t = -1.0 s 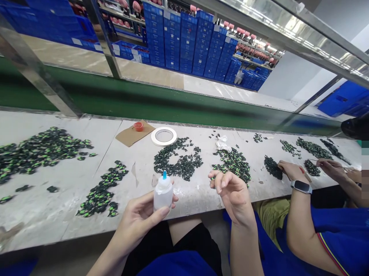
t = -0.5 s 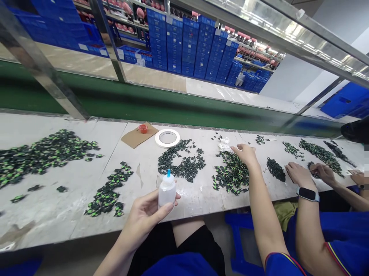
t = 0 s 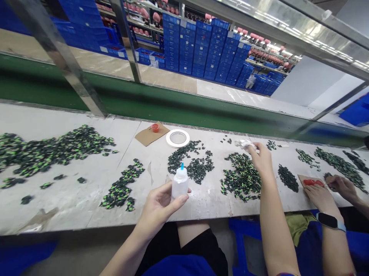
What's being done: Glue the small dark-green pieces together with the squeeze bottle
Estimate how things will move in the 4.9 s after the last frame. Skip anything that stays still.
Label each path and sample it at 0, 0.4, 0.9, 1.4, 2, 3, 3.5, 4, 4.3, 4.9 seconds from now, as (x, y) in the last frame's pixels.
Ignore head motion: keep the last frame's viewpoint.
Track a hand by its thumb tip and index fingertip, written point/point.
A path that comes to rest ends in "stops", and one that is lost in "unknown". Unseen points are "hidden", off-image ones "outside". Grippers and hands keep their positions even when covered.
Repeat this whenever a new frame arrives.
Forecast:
white squeeze bottle with blue tip: (180, 184) (193, 183) (192, 178) (188, 175) (187, 186) (207, 186) (226, 195) (228, 191) (216, 189) (200, 186)
crumpled white tissue: (246, 143) (215, 169) (207, 171) (218, 164) (249, 146) stops
left hand: (189, 194)/(189, 191) (203, 195)/(198, 186) (196, 185)/(194, 174) (196, 183)/(192, 172) (187, 194)/(200, 185) (161, 175)/(166, 165) (146, 170)/(154, 169) (173, 187)/(181, 184) (176, 191)/(181, 186) (177, 191)/(177, 185)
right hand: (249, 147)/(247, 146) (217, 175)/(217, 167) (205, 180)/(197, 171) (229, 169)/(228, 160) (236, 151)/(235, 143) (205, 192)/(198, 187) (233, 197)/(225, 190) (231, 188)/(224, 187) (218, 185)/(215, 188) (199, 182)/(198, 186)

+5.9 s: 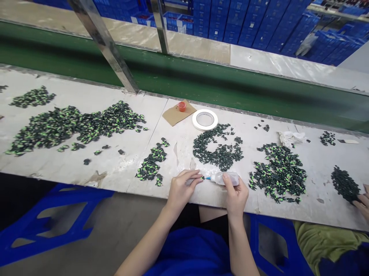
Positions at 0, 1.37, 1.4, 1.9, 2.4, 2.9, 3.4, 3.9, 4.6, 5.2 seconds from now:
white squeeze bottle with blue tip: (224, 179) (246, 182) stops
small green-and-black piece: (202, 177) (202, 180) (202, 180) (202, 178) (207, 186) (213, 192) (214, 196) (219, 196) (226, 203) hidden
tiny dark-green piece: hidden (208, 173) (211, 175) (209, 182) (211, 186) (215, 193) (216, 197) (221, 196) (228, 203) hidden
left hand: (200, 178)/(201, 173) (204, 169)/(207, 173) (205, 172)/(208, 176) (200, 178)/(204, 178) (204, 185)/(209, 187) (210, 196)/(214, 189) (212, 201)/(217, 192) (215, 198)/(219, 187) (220, 202)/(227, 196) (168, 144)/(170, 147)
right hand: (225, 175)/(223, 178) (218, 189)/(221, 184) (215, 187)/(217, 182) (212, 183)/(209, 181) (212, 188)/(210, 188) (217, 198)/(219, 188) (217, 202)/(220, 194) (222, 196)/(227, 189) (228, 206)/(228, 198) (243, 182)/(254, 173)

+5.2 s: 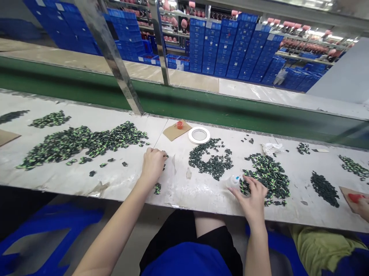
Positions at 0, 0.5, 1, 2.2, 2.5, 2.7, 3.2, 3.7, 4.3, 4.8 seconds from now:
white squeeze bottle with blue tip: (234, 182) (238, 187) (225, 189) (222, 187) (233, 185) stops
small green-and-black piece: (166, 156) (191, 174) (201, 185) (201, 184) (201, 184) (201, 184) (201, 184) (201, 184) (202, 186) (204, 189)
left hand: (166, 156)/(168, 159) (184, 173)/(189, 174) (198, 184)/(199, 184) (198, 184)/(198, 183) (196, 181)/(198, 179) (189, 167)/(193, 167) (199, 170)/(204, 172) (200, 186)/(202, 180) (198, 185)/(203, 186) (203, 192)/(205, 190)
right hand: (232, 186)/(242, 178) (232, 190)/(237, 189) (226, 185)/(225, 190) (224, 182)/(222, 187) (229, 187)/(237, 188) (225, 187)/(238, 184) (214, 194)/(221, 188) (212, 189)/(209, 187) (206, 188)/(204, 187) (207, 195)/(209, 185)

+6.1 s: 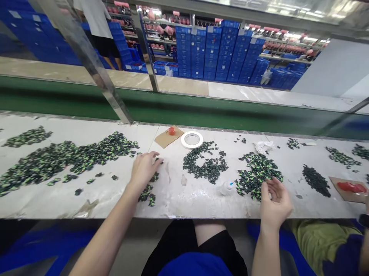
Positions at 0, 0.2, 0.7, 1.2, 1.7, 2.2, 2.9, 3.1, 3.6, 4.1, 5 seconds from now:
white squeeze bottle with blue tip: (227, 189) (227, 189) (227, 189) (228, 195) (232, 194) (221, 189) (219, 190) (221, 190) (231, 190) (226, 185) (226, 185)
small green-and-black piece: hidden hidden (159, 162) (199, 194) (200, 193) (200, 190) (201, 189) (201, 190) (199, 194) stops
left hand: (162, 159)/(160, 157) (159, 158)/(157, 162) (159, 160)/(161, 163) (198, 197)/(198, 194) (197, 194)/(197, 191) (197, 190)/(198, 187) (198, 190)/(197, 189) (198, 190)/(198, 189) (195, 180)/(195, 181) (195, 181)/(193, 183) (193, 194)/(194, 192)
right hand: (265, 182)/(271, 179) (249, 189)/(254, 179) (216, 196)/(222, 184) (220, 198)/(224, 195) (234, 190)/(232, 198) (220, 183)/(219, 188) (219, 184)/(218, 191) (219, 184)/(219, 192) (227, 192)/(237, 191) (222, 196)/(236, 192) (212, 199)/(208, 196)

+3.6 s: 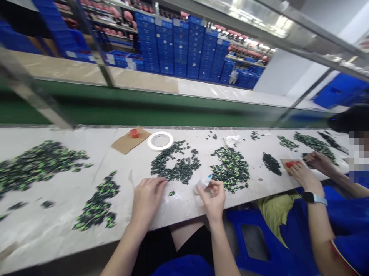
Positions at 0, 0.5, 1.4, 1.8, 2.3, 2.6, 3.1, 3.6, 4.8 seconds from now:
small green-and-black piece: (172, 193) (172, 193) (171, 193) (177, 193) (176, 198) (176, 197) (180, 202) (180, 205) hidden
left hand: (166, 181)/(167, 182) (166, 182)/(165, 185) (166, 197)/(168, 193) (173, 195)/(178, 194) (172, 197)/(179, 195) (174, 199)/(178, 197) (176, 206)/(182, 202) (178, 208)/(182, 206) (118, 168)/(121, 164)
right hand: (199, 187)/(210, 184) (194, 192)/(207, 185) (183, 198)/(182, 195) (181, 195)/(180, 195) (179, 196)/(178, 196) (180, 199)/(182, 188) (183, 204)/(187, 186) (185, 206)/(181, 205) (221, 176)/(231, 161)

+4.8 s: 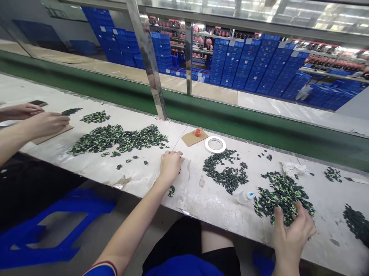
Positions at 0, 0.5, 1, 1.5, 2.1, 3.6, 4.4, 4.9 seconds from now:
white squeeze bottle with blue tip: (244, 198) (245, 200) (258, 212) (239, 206) (234, 204) (249, 201) stops
tiny dark-green piece: hidden hidden hidden hidden hidden hidden (228, 198) (217, 199)
left hand: (182, 159)/(183, 157) (186, 161)/(190, 163) (216, 198)/(217, 198) (209, 196)/(210, 195) (209, 196)/(210, 196) (210, 175)/(213, 179) (209, 195)/(213, 192) (211, 197)/(214, 199)
right hand: (274, 210)/(290, 198) (238, 200)/(246, 194) (260, 210)/(257, 207) (239, 201)/(237, 206) (232, 198)/(230, 202) (232, 210)/(243, 210) (228, 201)/(227, 198) (218, 202)/(216, 199)

